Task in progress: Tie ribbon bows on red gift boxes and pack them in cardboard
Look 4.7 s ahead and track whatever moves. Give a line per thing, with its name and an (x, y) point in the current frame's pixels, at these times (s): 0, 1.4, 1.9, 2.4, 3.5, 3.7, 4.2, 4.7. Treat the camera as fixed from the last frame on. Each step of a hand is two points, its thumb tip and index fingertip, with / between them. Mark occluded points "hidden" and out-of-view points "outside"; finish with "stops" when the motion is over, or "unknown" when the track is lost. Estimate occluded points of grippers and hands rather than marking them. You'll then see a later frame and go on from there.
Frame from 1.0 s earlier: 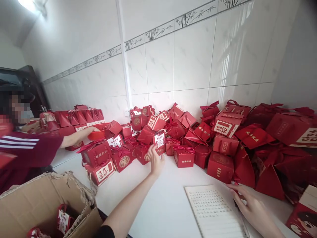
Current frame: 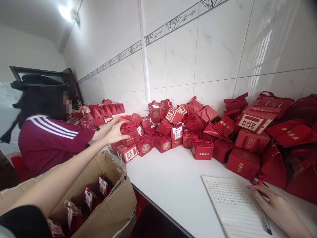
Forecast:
red gift box with ribbon and cord handles: (127, 138) (168, 193) (179, 208) (180, 211) (178, 207) (180, 207) (176, 208) (177, 208)
left hand: (132, 135)/(128, 121) (133, 198)/(126, 200) (169, 127)/(167, 135) (162, 137)/(164, 140) (169, 190)/(167, 199) (169, 192)/(160, 195) (170, 182)/(165, 188) (170, 185)/(168, 189)
right hand: (252, 189)/(249, 190) (208, 160)/(212, 167) (193, 136)/(208, 131) (219, 162)/(224, 148) (194, 197)/(199, 208) (199, 205)/(203, 212) (186, 192)/(185, 194) (181, 187)/(177, 188)

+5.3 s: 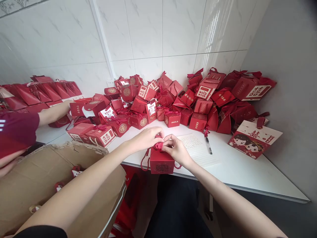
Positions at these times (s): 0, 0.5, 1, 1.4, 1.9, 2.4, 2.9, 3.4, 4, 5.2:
left hand: (163, 140)/(164, 140) (156, 146)/(159, 150) (159, 149)/(160, 150) (158, 144)/(163, 150) (158, 143)/(162, 150) (156, 144)/(158, 150) (156, 147)/(154, 150) (155, 150)/(150, 155) (154, 154)/(152, 158) (156, 154)/(165, 156)
right hand: (161, 147)/(164, 143) (160, 147)/(167, 146) (161, 147)/(162, 146) (164, 144)/(163, 145) (162, 149)/(161, 151) (166, 146)/(163, 149) (170, 150)/(167, 152) (175, 151)/(169, 154) (165, 145)/(172, 155) (176, 148)/(173, 149)

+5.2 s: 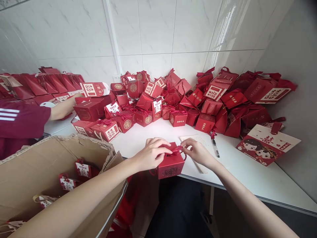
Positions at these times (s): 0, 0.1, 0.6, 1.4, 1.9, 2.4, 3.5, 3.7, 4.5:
left hand: (162, 153)/(171, 155) (162, 154)/(172, 157) (163, 154)/(171, 158) (160, 148)/(156, 147) (163, 150)/(158, 155) (160, 151)/(156, 156) (161, 150)/(160, 152) (159, 150)/(161, 151) (168, 151)/(167, 154)
right hand: (183, 148)/(180, 149) (181, 143)/(178, 144) (172, 132)/(167, 133) (171, 149)/(177, 154) (171, 149)/(178, 158) (175, 149)/(182, 157) (158, 142)/(160, 145) (159, 145)/(159, 145) (162, 141)/(163, 141)

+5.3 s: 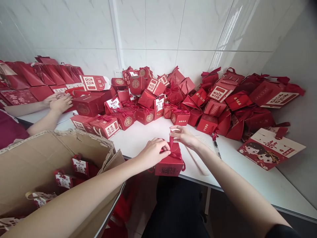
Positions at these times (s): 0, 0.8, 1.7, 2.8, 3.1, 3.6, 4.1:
red gift box with ribbon and cord handles: (168, 161) (169, 160) (172, 161) (166, 158) (162, 156) (168, 154) (170, 156)
left hand: (170, 152)/(169, 153) (165, 148)/(157, 155) (167, 153)/(157, 155) (159, 145)/(159, 140) (160, 140)/(158, 138) (158, 143)/(160, 137) (168, 151)/(171, 147)
right hand: (169, 135)/(169, 130) (176, 149)/(182, 157) (184, 148)/(188, 156) (171, 142)/(174, 145) (175, 150)/(175, 155) (178, 160)/(175, 166) (180, 165)/(175, 171)

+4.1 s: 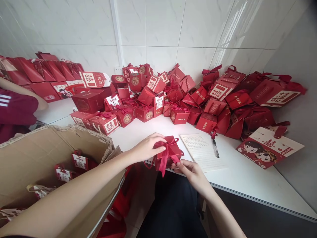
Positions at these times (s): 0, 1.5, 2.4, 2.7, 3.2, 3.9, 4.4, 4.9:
left hand: (165, 148)/(168, 144) (166, 148)/(165, 148) (165, 147)/(165, 147) (165, 147)/(165, 148) (166, 146)/(165, 147) (166, 145)/(164, 143) (160, 138)/(153, 143) (161, 137)/(155, 144)
right hand: (177, 161)/(172, 167) (175, 162)/(177, 173) (162, 166)/(160, 180) (162, 169)/(161, 182) (172, 158)/(172, 172) (186, 140)/(183, 155) (171, 139)/(175, 148) (177, 139)/(181, 150)

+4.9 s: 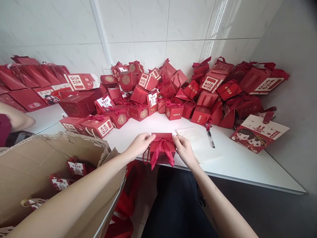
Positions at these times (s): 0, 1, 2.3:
red gift box with ribbon and cord handles: (162, 149) (167, 149) (180, 147)
left hand: (157, 135)/(152, 142) (160, 136)/(156, 140) (181, 174)/(172, 116)
right hand: (173, 135)/(178, 145) (169, 159)/(176, 130) (182, 167)/(208, 123)

